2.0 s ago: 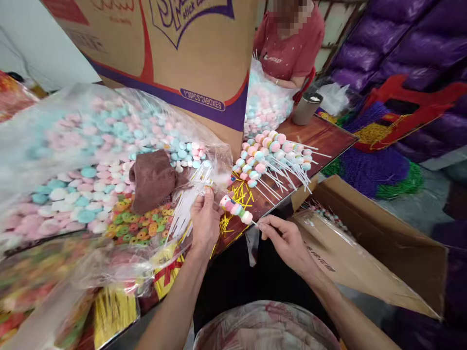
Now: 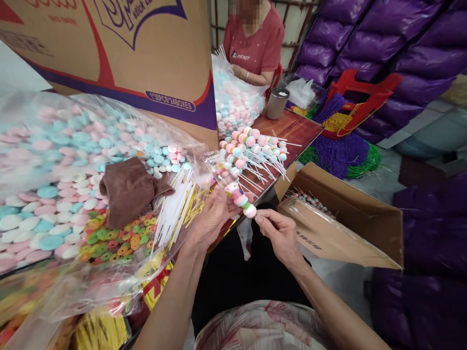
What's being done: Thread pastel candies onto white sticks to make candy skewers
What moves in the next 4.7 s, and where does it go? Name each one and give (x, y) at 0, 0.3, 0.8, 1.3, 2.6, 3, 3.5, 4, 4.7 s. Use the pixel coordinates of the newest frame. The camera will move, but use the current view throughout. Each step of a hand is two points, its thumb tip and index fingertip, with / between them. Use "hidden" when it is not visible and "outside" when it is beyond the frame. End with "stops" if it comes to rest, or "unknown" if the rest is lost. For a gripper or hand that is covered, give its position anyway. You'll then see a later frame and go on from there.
clear printed candy wrapper: (225, 182) (229, 192) (227, 193) (232, 194) (231, 192) (233, 186) (230, 190) (234, 185) (229, 191)
left hand: (226, 184)/(240, 188) (235, 180)/(236, 180) (232, 177)/(235, 186) (235, 177)/(240, 188) (240, 181)/(240, 185) (246, 184)/(250, 183) (232, 176)/(236, 183) (242, 181)/(244, 189) (234, 181)/(235, 185)
right hand: (257, 216)/(251, 216) (261, 219)/(255, 223) (261, 220)/(257, 226) (258, 212)/(256, 222) (252, 212)/(250, 220) (254, 209)/(248, 213) (253, 217)/(248, 223) (249, 211)/(242, 217) (240, 213)/(240, 206)

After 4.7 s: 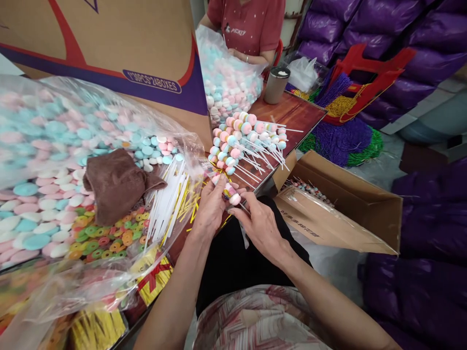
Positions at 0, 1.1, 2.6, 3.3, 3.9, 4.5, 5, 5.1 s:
pastel candy skewer: (229, 192) (223, 189) (216, 191) (171, 205) (170, 202) (176, 185) (190, 182) (192, 181)
clear printed candy wrapper: (222, 184) (217, 183) (215, 189) (171, 205) (170, 199) (175, 183) (190, 179) (192, 178)
gold twist tie: hidden hidden hidden hidden hidden (221, 194) (202, 203) (203, 203)
left hand: (227, 173)/(229, 177) (222, 173)/(225, 179) (227, 203)/(233, 215) (198, 223)/(203, 211) (178, 218)/(181, 220) (182, 202)/(181, 206) (197, 203)/(189, 206) (199, 202)/(192, 205)
right hand: (234, 206)/(235, 199) (237, 209)/(230, 212) (230, 212)/(233, 227) (199, 221)/(202, 238) (215, 202)/(219, 201) (227, 194)/(221, 196) (212, 201)/(210, 206) (210, 201)/(209, 206)

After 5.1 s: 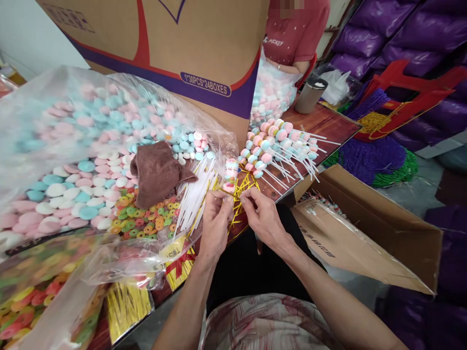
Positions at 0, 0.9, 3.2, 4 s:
pastel candy skewer: (230, 177) (238, 183) (244, 185) (244, 183)
clear printed candy wrapper: (230, 174) (238, 180) (245, 182) (244, 180)
left hand: (234, 197)/(227, 199) (235, 195)/(229, 205) (241, 204)/(238, 201) (246, 203)/(240, 203)
right hand: (243, 198)/(240, 203) (238, 202)/(239, 206) (242, 206)/(249, 211) (251, 207)/(241, 211)

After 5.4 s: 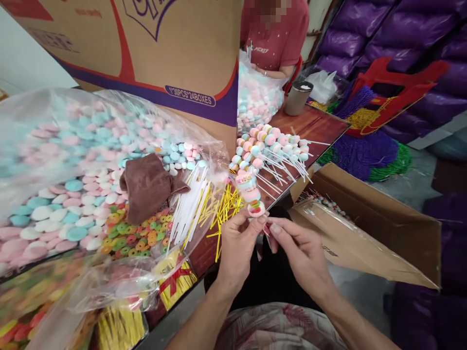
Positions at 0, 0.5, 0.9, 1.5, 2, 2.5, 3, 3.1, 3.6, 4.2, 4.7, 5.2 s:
pastel candy skewer: (250, 193) (362, 182) hidden hidden hidden hidden hidden hidden hidden hidden hidden hidden
clear printed candy wrapper: (249, 191) (362, 182) hidden hidden hidden hidden hidden hidden hidden hidden hidden hidden
clear printed candy wrapper: hidden hidden hidden hidden (211, 169) (234, 196) (229, 201) (227, 200) (211, 194) (208, 194) stops
pastel candy skewer: hidden hidden hidden hidden hidden hidden hidden hidden hidden (251, 198) (244, 211) (245, 212)
left hand: (267, 217)/(267, 221) (226, 179)/(229, 173) (219, 174)/(218, 173) (207, 172)/(198, 164) (214, 171)/(214, 173) (237, 203)/(237, 200) (232, 191)/(229, 190) (228, 190)/(227, 190) (203, 187)/(206, 191) (197, 186)/(202, 186) (193, 186)/(203, 192) (191, 185)/(202, 192)
right hand: (269, 228)/(262, 235) (347, 184)/(346, 187) (310, 194)/(310, 188) (254, 218)/(247, 218) (244, 210)/(237, 208) (244, 189)/(242, 195) (241, 191)/(245, 211) (242, 190)/(245, 211) (262, 157)/(260, 158) (278, 218)/(273, 219) (279, 225)/(270, 225) (279, 231)/(273, 229)

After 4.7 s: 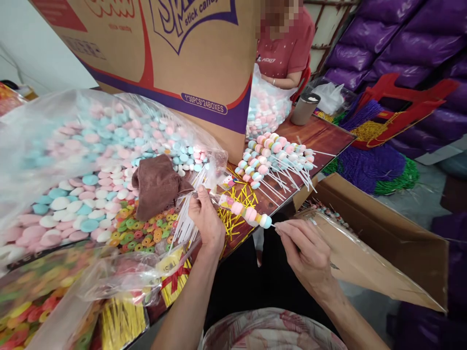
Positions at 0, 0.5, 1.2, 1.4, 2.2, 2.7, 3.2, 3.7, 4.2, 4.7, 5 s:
clear printed candy wrapper: (214, 193) (214, 195) (216, 196) (216, 197) (222, 197) (224, 196) (228, 195) (232, 196) (233, 196) (230, 202) (229, 203)
left hand: (202, 186)/(210, 193) (200, 186)/(209, 193) (203, 186)/(210, 198) (204, 186)/(210, 199) (208, 190)/(216, 203) (213, 191)/(220, 205) (225, 188)/(233, 189) (235, 194)/(239, 203) (248, 198)/(248, 204) (228, 181)/(238, 189) (224, 183)/(232, 195)
right hand: (282, 230)/(273, 230) (282, 235)/(276, 233) (284, 234)/(277, 233) (281, 233)/(274, 231) (275, 235)/(267, 234) (272, 231)/(266, 235) (269, 232)/(259, 232) (257, 230)/(256, 237) (260, 229)/(253, 233) (259, 227)/(256, 235) (265, 229)/(258, 234)

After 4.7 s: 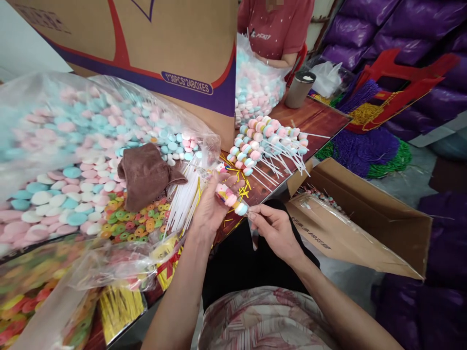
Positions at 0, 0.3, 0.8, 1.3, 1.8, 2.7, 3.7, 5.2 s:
clear printed candy wrapper: (220, 189) (219, 191) (219, 189) (222, 187) (220, 187) (221, 191) (221, 185) (164, 200)
pastel candy skewer: (231, 200) (232, 203) (231, 203) (231, 200) (229, 198) (227, 201) (220, 183) (164, 202)
left hand: (216, 168)/(227, 175) (213, 170)/(222, 182) (207, 174)/(220, 183) (222, 176)/(232, 188) (242, 187)/(240, 193) (215, 174)/(225, 184) (231, 183)/(235, 188) (170, 214)/(174, 225)
right hand: (249, 213)/(247, 220) (255, 214)/(248, 219) (251, 217)/(246, 223) (241, 215)/(238, 218) (244, 213)/(238, 220) (236, 210)/(239, 218) (236, 213)/(241, 228) (202, 195)/(202, 193)

